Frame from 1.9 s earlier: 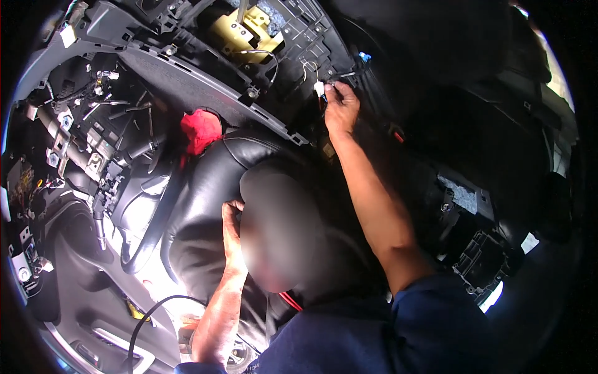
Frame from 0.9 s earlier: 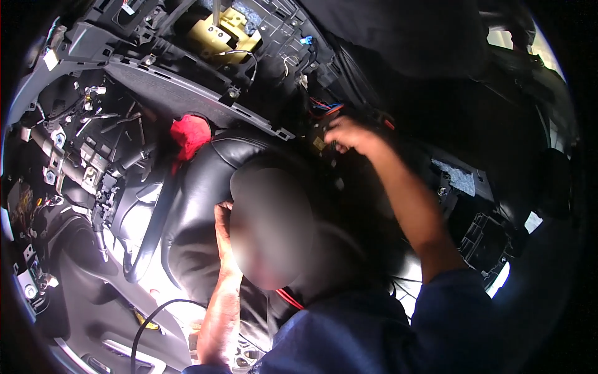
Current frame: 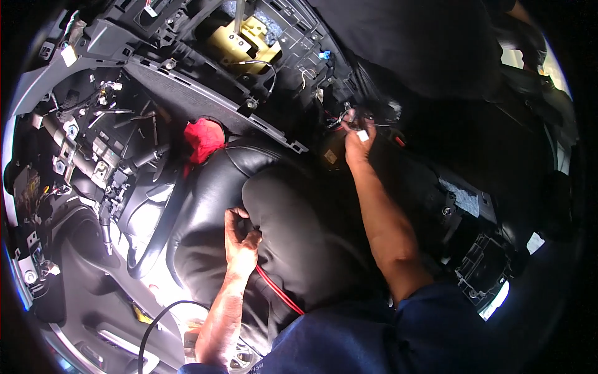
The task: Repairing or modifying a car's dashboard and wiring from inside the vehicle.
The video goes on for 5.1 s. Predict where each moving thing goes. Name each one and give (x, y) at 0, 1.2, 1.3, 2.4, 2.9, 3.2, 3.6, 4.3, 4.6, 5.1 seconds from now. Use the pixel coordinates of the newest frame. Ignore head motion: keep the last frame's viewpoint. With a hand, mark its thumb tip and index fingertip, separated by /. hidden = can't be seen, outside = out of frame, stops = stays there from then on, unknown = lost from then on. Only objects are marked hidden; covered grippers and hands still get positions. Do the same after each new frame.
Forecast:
wiring harness with blue and white connectors: (353, 120) (314, 111) (315, 107) (325, 112) stops
right hand: (349, 114)/(353, 107) (314, 111)/(317, 112) (313, 112)/(316, 110) (312, 123)/(310, 120) (314, 90)/(324, 89) (313, 92)/(320, 98) (331, 106)/(327, 113) (305, 113)/(306, 113) stops

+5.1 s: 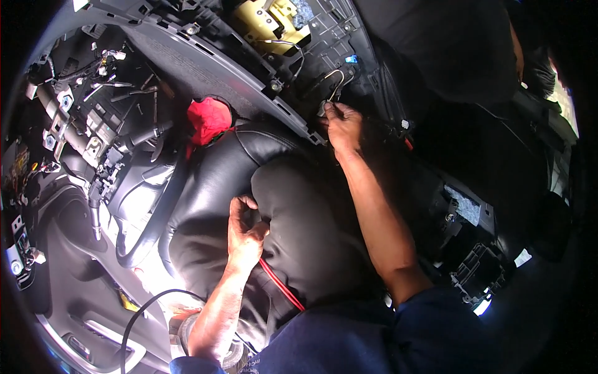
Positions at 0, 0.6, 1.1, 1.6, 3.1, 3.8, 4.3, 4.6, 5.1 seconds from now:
wiring harness with blue and white connectors: (372, 116) (372, 116) (351, 100) (337, 149) (346, 95) (340, 94) (347, 96) (342, 116) (330, 120)
left hand: (264, 227)/(254, 206) (263, 229)/(252, 208) (260, 230)/(253, 208) (328, 159)/(327, 134) (326, 169)/(325, 149) (332, 170)/(328, 149) (323, 163)/(317, 145) (360, 138)/(324, 86) (350, 158)/(351, 145)
right hand: (324, 103)/(322, 105) (323, 99)/(322, 103) (330, 99)/(335, 98) (331, 149)/(330, 135) (342, 92)/(345, 84) (337, 92)/(341, 83) (335, 106)/(340, 88) (335, 116)/(328, 97) (333, 81)/(335, 66)

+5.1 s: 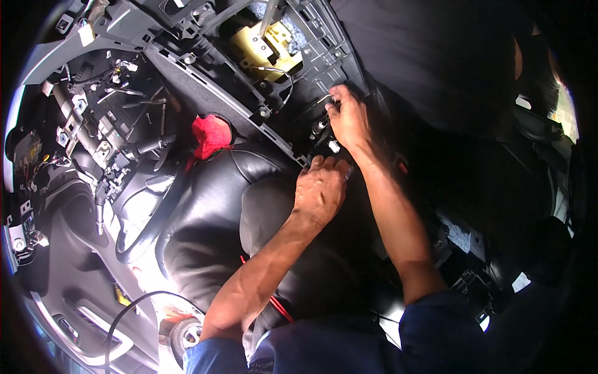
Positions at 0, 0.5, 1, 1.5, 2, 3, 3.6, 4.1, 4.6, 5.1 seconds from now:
wiring harness with blue and white connectors: (323, 142) (323, 143) (324, 142) (326, 137) (338, 129) (342, 142) (342, 140) (339, 140) (341, 142) (336, 145)
small black module with white wire and plug: (320, 103) (316, 101) (310, 103) (311, 91) (333, 99) (311, 98) (319, 103) (312, 96) (304, 108) (299, 110)
left hand: (338, 181)/(341, 168) (338, 178)/(342, 160) (338, 174)/(341, 159) (341, 178)/(343, 160) (357, 166)/(330, 122) (358, 179)/(344, 139) (350, 174)/(349, 151) (345, 171)/(342, 165) (343, 169)/(341, 151) (344, 172)/(344, 144)
right hand: (328, 104)/(330, 89) (316, 112)/(320, 102) (321, 101)/(323, 108) (319, 107)/(316, 88) (337, 109)/(340, 83) (321, 104)/(306, 79) (318, 99)/(332, 92) (317, 84)/(322, 90) (307, 102)/(314, 108) (302, 104)/(307, 103)

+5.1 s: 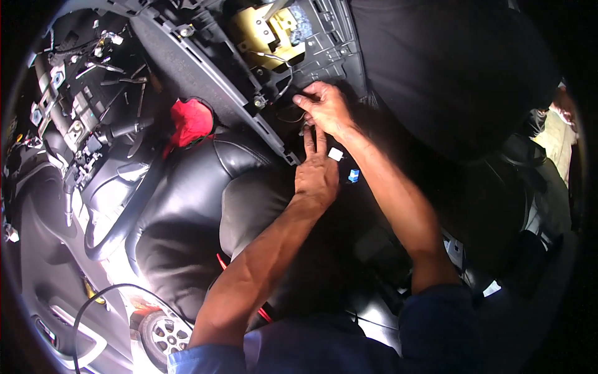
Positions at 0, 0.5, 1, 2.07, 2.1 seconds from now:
left hand: (331, 172)/(333, 143) (333, 172)/(333, 160) (333, 170)/(330, 162) stops
right hand: (295, 98)/(301, 97) (311, 113)/(297, 103) (315, 111)/(305, 102) (309, 108)/(304, 101) (308, 109)/(303, 102)

